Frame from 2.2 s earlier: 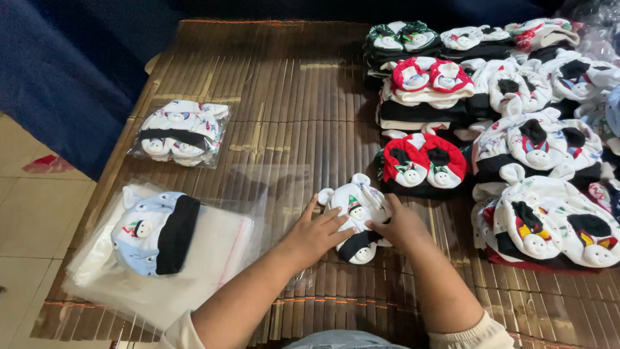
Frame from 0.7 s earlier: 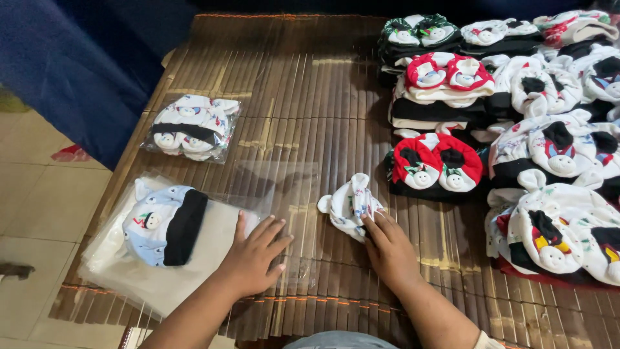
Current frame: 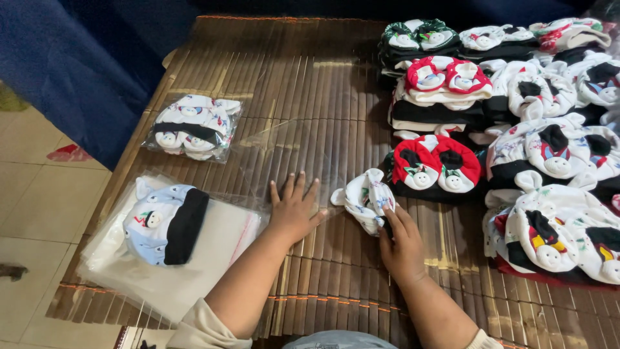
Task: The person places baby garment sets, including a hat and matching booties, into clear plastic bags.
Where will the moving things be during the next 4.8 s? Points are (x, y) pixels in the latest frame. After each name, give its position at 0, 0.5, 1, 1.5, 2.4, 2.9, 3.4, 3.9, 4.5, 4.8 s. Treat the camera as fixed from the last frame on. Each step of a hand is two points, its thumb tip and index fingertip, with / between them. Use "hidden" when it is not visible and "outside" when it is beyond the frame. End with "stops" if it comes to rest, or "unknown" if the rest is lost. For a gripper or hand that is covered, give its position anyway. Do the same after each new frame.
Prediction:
white patterned baby hat and booties set with black brim: (368, 202) (369, 202) (379, 201) (347, 215) (339, 238) (351, 210) (333, 213) (338, 212) (343, 194) (338, 187)
clear plastic bag: (289, 170) (290, 175) (290, 169) (297, 168) (292, 166) (291, 163) (288, 166) (303, 176) (334, 190) (335, 192)
left hand: (324, 215)/(317, 183) (310, 238)/(308, 210) (303, 217)/(301, 213) (291, 214)/(296, 200) (297, 219)/(298, 199) (302, 218)/(307, 207) (302, 220)/(309, 203) (317, 216)/(328, 196) (364, 255)/(376, 231) (365, 256)/(379, 234)
right hand: (382, 226)/(385, 207) (382, 224)/(389, 207) (393, 221)/(403, 205) (375, 245)/(378, 221) (361, 251)/(358, 230) (368, 220)/(378, 204) (338, 238)/(348, 210) (343, 237)/(352, 214) (359, 227)/(366, 206) (353, 216)/(361, 193)

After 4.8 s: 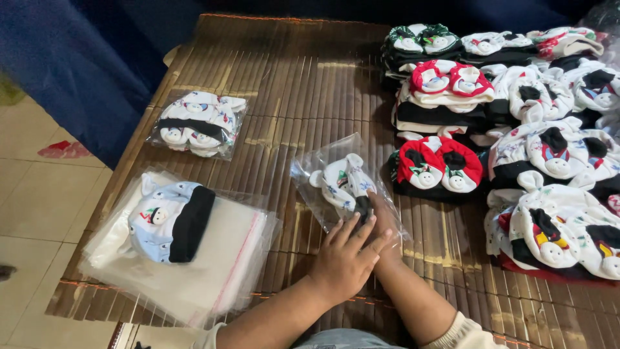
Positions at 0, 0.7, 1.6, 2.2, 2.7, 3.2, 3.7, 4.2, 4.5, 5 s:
white patterned baby hat and booties set with black brim: (346, 186) (334, 188) (332, 181) (329, 180) (328, 180) (329, 180) (327, 178) (339, 190) (343, 187) (340, 191)
clear plastic bag: (347, 190) (344, 190) (338, 194) (336, 191) (336, 193) (337, 197) (333, 194) (346, 210) (344, 208) (342, 214)
left hand: (376, 255)/(391, 232) (360, 244)/(370, 221) (367, 253)/(379, 233) (364, 254)/(376, 234) (354, 258)/(368, 234) (302, 211)/(290, 188) (297, 209)/(287, 187) (303, 202)/(294, 182) (336, 183)/(336, 157) (338, 196)/(336, 163)
right hand: (361, 216)/(369, 192) (353, 233)/(363, 203) (327, 221)/(321, 199) (324, 230)/(318, 211) (355, 250)/(347, 219) (402, 196)/(396, 191) (376, 203)/(378, 202) (392, 212)/(396, 209) (342, 179)/(348, 160) (341, 192)/(343, 167)

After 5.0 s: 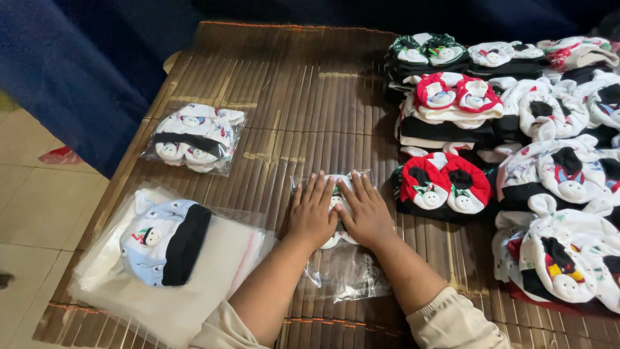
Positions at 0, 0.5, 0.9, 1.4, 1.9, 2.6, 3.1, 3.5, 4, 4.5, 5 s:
left hand: (334, 212)/(332, 178) (333, 210)/(332, 179) (333, 210)/(331, 178) (334, 201)/(325, 172) (298, 216)/(291, 218) (291, 237)/(291, 237) (293, 238)/(292, 236) (293, 235)/(293, 234) (295, 241)/(293, 239) (294, 242)/(292, 235) (293, 235)/(294, 234)
right hand: (337, 208)/(339, 181) (336, 207)/(337, 181) (336, 206)/(338, 181) (344, 203)/(348, 177) (382, 213)/(391, 209) (386, 237)/(385, 236) (382, 239)/(382, 236) (383, 238)/(383, 234) (382, 242)/(379, 243) (380, 243)/(377, 237) (382, 235)/(382, 233)

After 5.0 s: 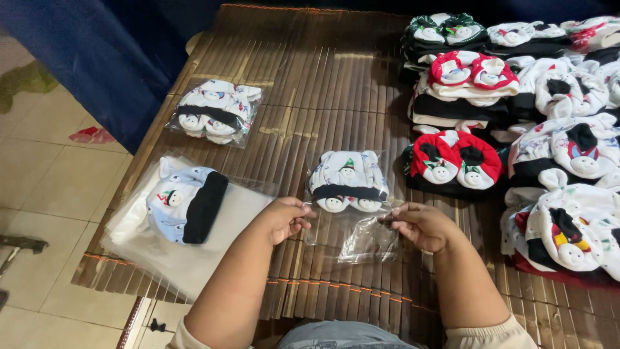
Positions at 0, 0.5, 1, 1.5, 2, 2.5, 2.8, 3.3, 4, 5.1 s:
clear plastic bag: (350, 204) (349, 202) (352, 183) (353, 171) (351, 178) (345, 177) (345, 179) (346, 185) (346, 186) (347, 192)
left hand: (308, 210)/(308, 210) (307, 207)/(308, 209) (305, 197)/(310, 197) (310, 199)/(313, 196) (317, 209)/(310, 203) (308, 202)/(302, 203) (303, 200)/(301, 204) (298, 205)/(295, 209) (302, 196)/(297, 200) (343, 188)/(342, 164)
right hand: (394, 213)/(394, 212) (394, 211)/(393, 211) (401, 202)/(402, 201) (397, 202)/(398, 200) (393, 205)/(397, 207) (388, 206)/(395, 207) (388, 208)/(391, 208) (391, 215)/(395, 214) (389, 201)/(395, 205) (349, 188)/(353, 166)

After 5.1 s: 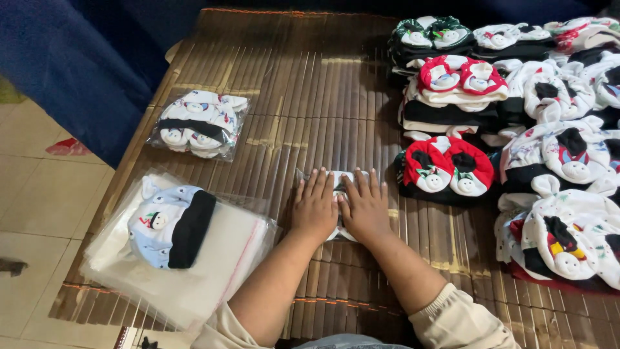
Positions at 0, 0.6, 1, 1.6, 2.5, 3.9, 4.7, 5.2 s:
left hand: (334, 199)/(332, 174) (334, 199)/(332, 173) (333, 198)/(330, 174) (333, 198)/(330, 173) (334, 198)/(329, 175) (335, 201)/(319, 173) (330, 195)/(312, 173) (275, 210)/(294, 208)
right hand: (340, 198)/(344, 176) (340, 197)/(342, 174) (339, 197)/(341, 174) (340, 197)/(340, 176) (339, 197)/(340, 177) (339, 198)/(350, 173) (337, 201)/(350, 173) (331, 258)/(322, 214)

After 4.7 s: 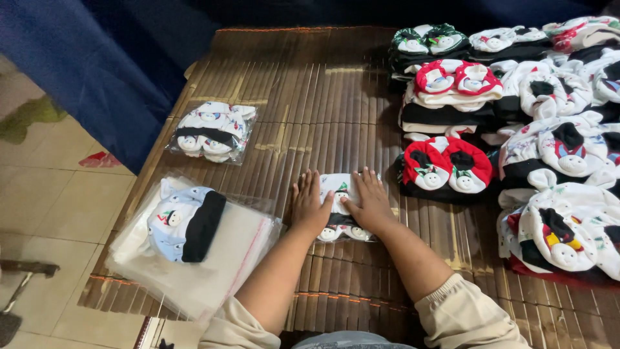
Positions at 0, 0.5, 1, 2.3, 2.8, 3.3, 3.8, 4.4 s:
white patterned baby hat and booties set with black brim: (340, 206) (338, 209) (343, 205) (262, 117) (223, 129) (222, 127) (220, 127) (216, 127)
clear plastic bag: (340, 206) (340, 209) (344, 206) (263, 117) (224, 129) (222, 127) (221, 128) (217, 128)
left hand: (334, 193)/(316, 173) (281, 207)/(299, 206) (290, 213)/(323, 234) (230, 123)/(232, 111) (189, 127)/(191, 120) (242, 121)/(229, 109) (239, 123)/(220, 97) (413, 172)/(401, 173)
right hand: (340, 199)/(354, 173) (334, 252)/(325, 210) (339, 240)/(335, 206) (360, 239)/(364, 212) (360, 241)/(365, 211) (360, 241)/(366, 211) (366, 234)/(368, 213) (483, 182)/(497, 178)

